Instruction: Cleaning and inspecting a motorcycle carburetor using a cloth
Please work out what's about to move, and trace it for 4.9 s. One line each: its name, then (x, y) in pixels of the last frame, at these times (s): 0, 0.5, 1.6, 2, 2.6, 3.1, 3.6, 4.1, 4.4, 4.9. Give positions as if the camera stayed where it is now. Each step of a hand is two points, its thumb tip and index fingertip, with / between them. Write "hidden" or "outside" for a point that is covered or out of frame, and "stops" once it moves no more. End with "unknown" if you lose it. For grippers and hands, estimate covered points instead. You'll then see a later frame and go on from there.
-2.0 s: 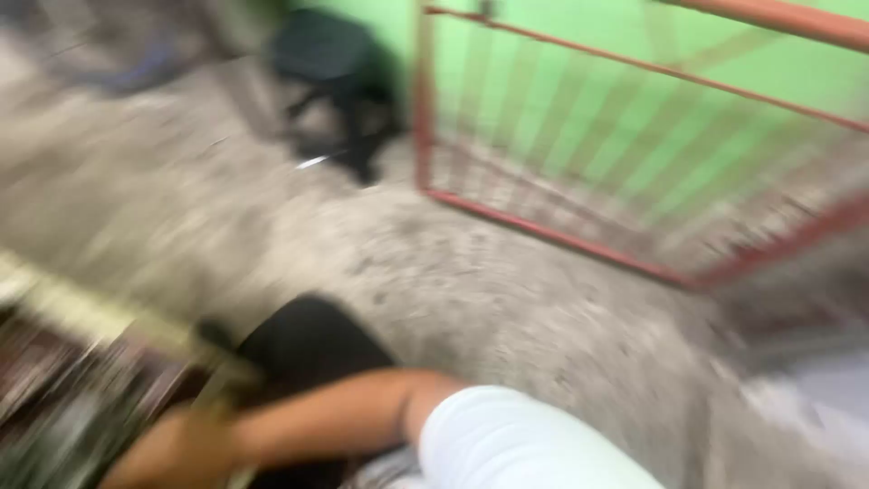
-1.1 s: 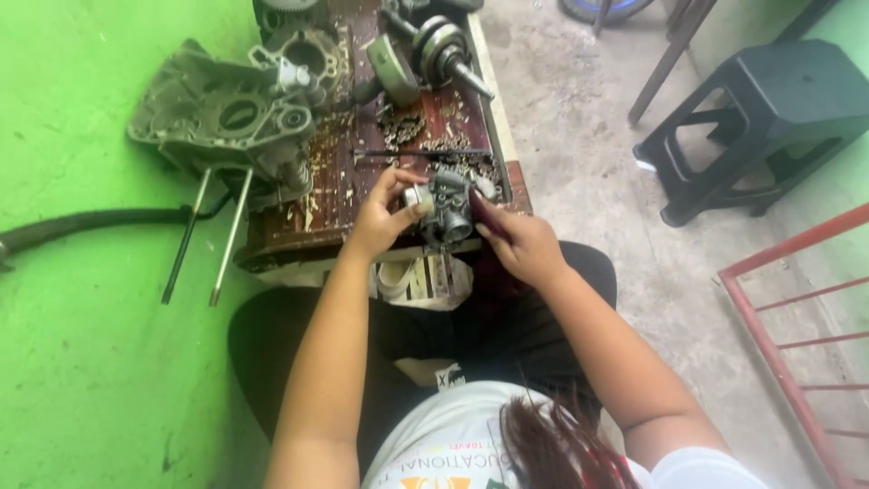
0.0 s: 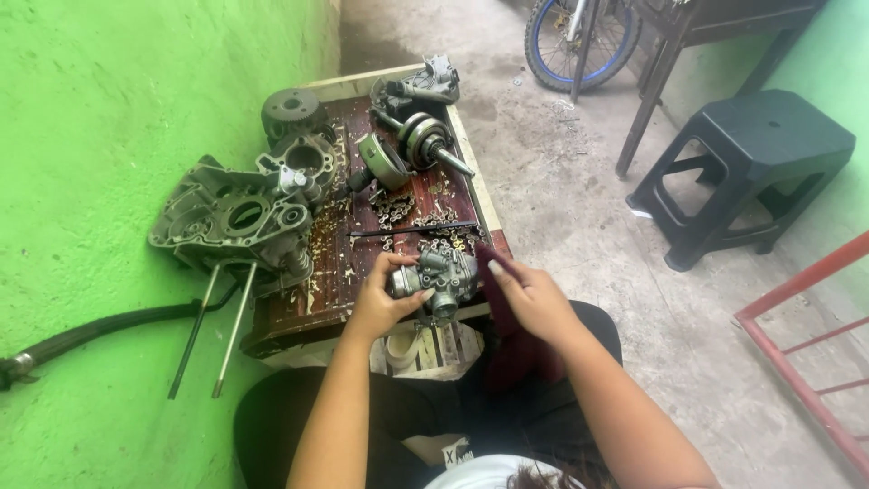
maroon cloth: (509, 333) (487, 321) (482, 349) (478, 339) (476, 337) (473, 333) (471, 332) (470, 334) (469, 340) (490, 312)
right hand: (492, 271)/(484, 259) (474, 291)/(469, 266) (488, 341)/(473, 307) (478, 330)/(471, 293) (479, 339)/(472, 298) (478, 339)/(471, 296) (477, 340)/(469, 297) (474, 343)/(468, 299) (472, 348)/(463, 306) (479, 325)/(499, 275)

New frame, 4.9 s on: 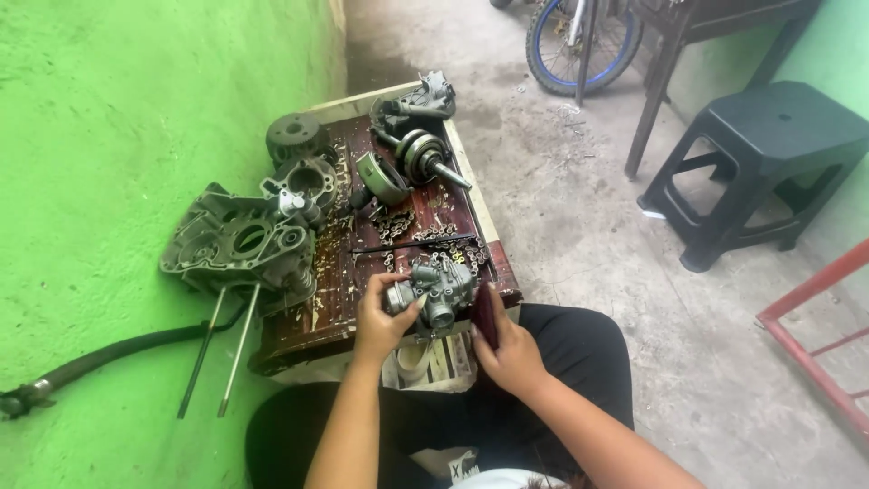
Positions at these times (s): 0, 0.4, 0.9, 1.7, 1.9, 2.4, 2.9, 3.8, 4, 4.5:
silver metal carburetor: (436, 288) (413, 274) (392, 268) (422, 260) (420, 257) (422, 277) (418, 280) (595, 299) (569, 281) (510, 240)
maroon cloth: (485, 319) (503, 343) (498, 325) (462, 315) (460, 314) (474, 349) (474, 348) hidden hidden hidden
left hand: (429, 301)/(410, 278) (391, 271)/(377, 265) (393, 273)/(363, 275) (438, 270)/(399, 264) (438, 261)/(397, 257) (437, 270)/(398, 248) (416, 271)/(399, 260) (568, 333)/(565, 255) unknown
right hand: (476, 333)/(492, 282) (495, 316)/(523, 269) (484, 317)/(508, 268) (457, 330)/(452, 281) (457, 332)/(450, 286) (453, 317)/(449, 288) (455, 315)/(447, 288) (540, 313)/(532, 288) unknown

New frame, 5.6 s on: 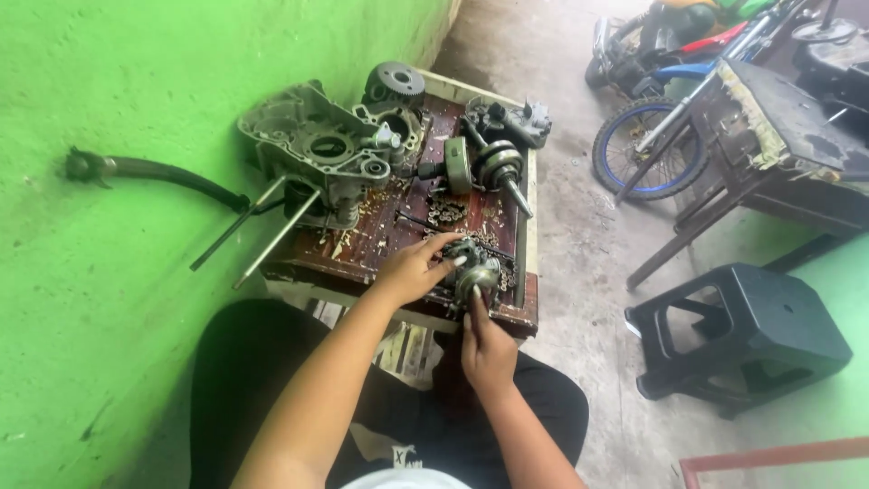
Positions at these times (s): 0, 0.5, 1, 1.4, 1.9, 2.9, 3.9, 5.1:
maroon cloth: (455, 374) (470, 369) (466, 370) (478, 368) (472, 377) (464, 385) (474, 379) (455, 361)
right hand: (467, 320)/(473, 292) (502, 302)/(502, 281) (489, 301)/(496, 289) (496, 304)/(501, 294) (491, 315)/(494, 288) (488, 312)/(496, 290) (485, 314)/(489, 287) (460, 327)/(452, 304)

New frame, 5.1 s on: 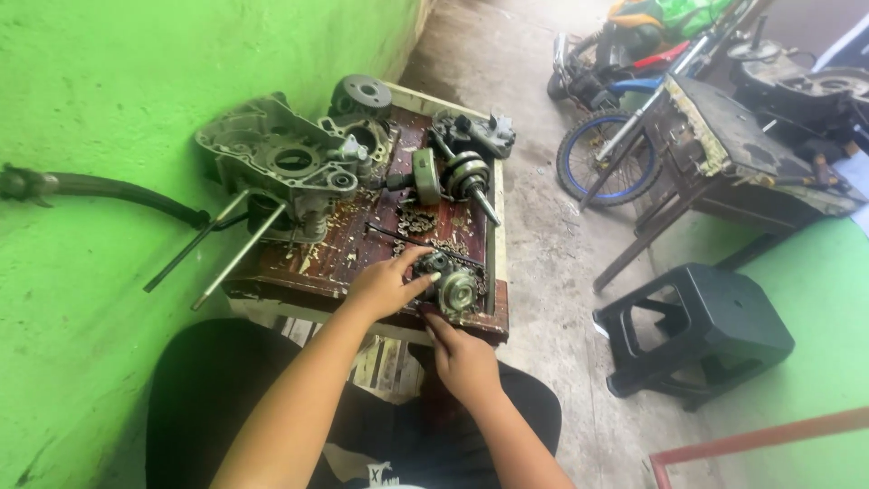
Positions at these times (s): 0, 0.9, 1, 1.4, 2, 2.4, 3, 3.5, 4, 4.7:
silver metal carburetor: (447, 283) hidden hidden hidden (257, 295) (428, 278) (438, 298) stops
maroon cloth: (434, 374) hidden hidden hidden hidden (464, 335) (476, 339) (477, 292) (488, 318) (489, 306)

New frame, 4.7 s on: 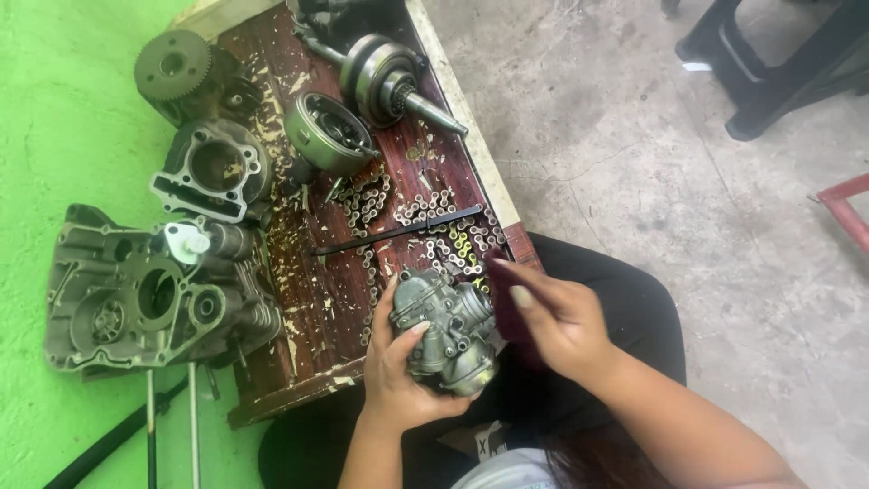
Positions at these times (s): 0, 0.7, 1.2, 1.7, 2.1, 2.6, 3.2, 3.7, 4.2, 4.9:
silver metal carburetor: (444, 330) (447, 331) (450, 339) (447, 336) (443, 334) (441, 332) (437, 317) (440, 336) (430, 332) (403, 354)
maroon cloth: (511, 310) (513, 324) (486, 295) (524, 314) (530, 328) (509, 331) (513, 319) (508, 312) (500, 323) (493, 344)
left hand: (475, 389)/(423, 328) (477, 388)/(420, 314) (482, 396)/(442, 347) (474, 390)/(424, 340) (476, 386)/(418, 335) (470, 384)/(418, 331) (462, 375)/(394, 292) (460, 396)/(417, 336) (449, 397)/(387, 311) (395, 363)/(364, 304)
right hand: (516, 297)/(498, 264) (512, 303)/(499, 289) (488, 311)/(474, 285) (530, 315)/(520, 286) (513, 363)/(494, 336) (520, 349)/(496, 325) (498, 335)/(496, 288) (508, 341)/(492, 279) (494, 357)/(475, 295) (465, 344)/(448, 312)

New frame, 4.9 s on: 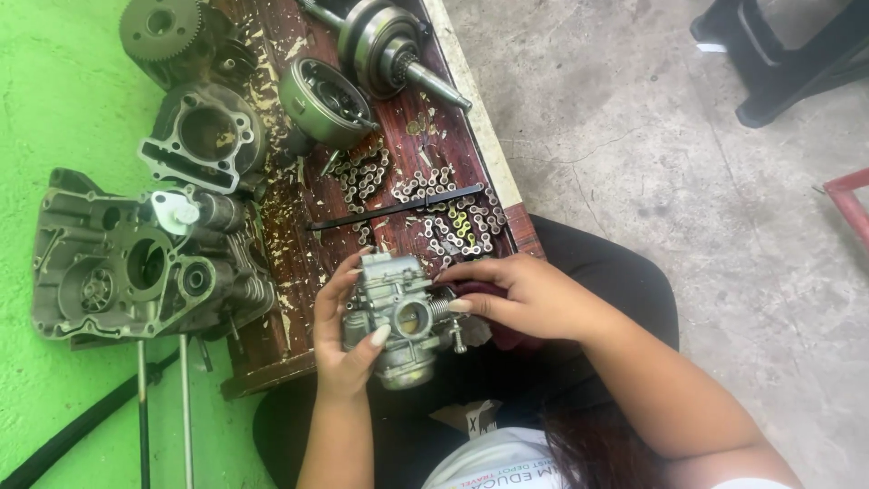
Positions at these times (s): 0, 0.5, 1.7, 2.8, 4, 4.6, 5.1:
silver metal carburetor: (399, 319) (408, 320) (409, 319) (415, 323) (418, 324) (418, 328) (412, 329)
maroon cloth: (492, 312) (497, 320) (454, 289) (463, 302) (502, 308) (471, 303) (475, 315)
left hand: (390, 328)/(359, 268) (371, 313)/(371, 283) (380, 310)/(380, 281) (397, 313)/(400, 290) (392, 316)/(395, 291) (399, 325)/(402, 298) (390, 320)/(394, 297)
right hand: (463, 311)/(446, 279) (461, 312)/(449, 285) (455, 296)/(446, 281) (464, 312)/(460, 315) (500, 281)/(485, 286) (473, 299)/(463, 298) (476, 317)/(469, 324)

